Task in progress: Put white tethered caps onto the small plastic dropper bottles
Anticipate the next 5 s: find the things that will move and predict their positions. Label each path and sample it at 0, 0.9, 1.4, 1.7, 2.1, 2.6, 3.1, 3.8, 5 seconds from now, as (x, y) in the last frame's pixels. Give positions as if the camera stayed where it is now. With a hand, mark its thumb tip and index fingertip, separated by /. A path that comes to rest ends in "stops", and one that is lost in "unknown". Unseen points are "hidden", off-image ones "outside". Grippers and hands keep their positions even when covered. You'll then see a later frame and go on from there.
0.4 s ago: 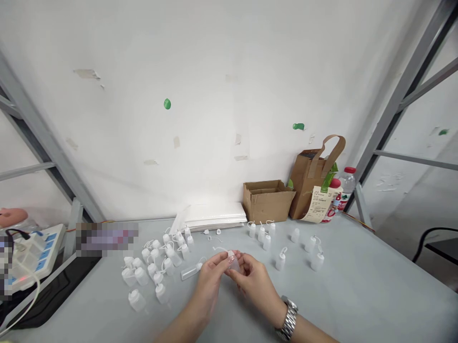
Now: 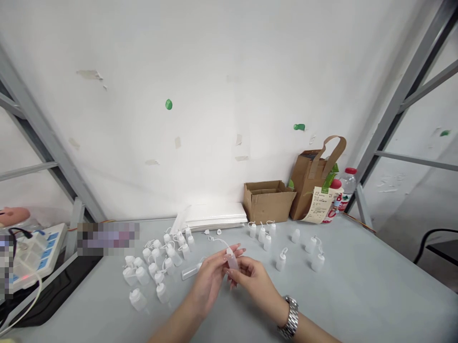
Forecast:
small plastic dropper bottle with white tether: (232, 260) (233, 263) (233, 260) (234, 262) (241, 248) (236, 252) (233, 255) (235, 255) (239, 253)
small white cap: (219, 232) (219, 232) (219, 232) (219, 232) (219, 232) (219, 232) (219, 232) hidden (229, 242)
left hand: (228, 254)/(239, 246) (230, 257)/(240, 254) (228, 254)/(237, 244) (227, 256)/(239, 250) (219, 250)/(224, 240) (217, 249)/(220, 241) (225, 243)/(224, 230) (217, 241)/(220, 238) (229, 238)/(230, 237)
right hand: (226, 269)/(228, 275) (229, 268)/(228, 276) (227, 266)/(231, 280) (227, 266)/(232, 282) (235, 254)/(236, 266) (231, 258)/(238, 273) (227, 263)/(233, 274) (230, 262)/(234, 273) (233, 258)/(236, 269)

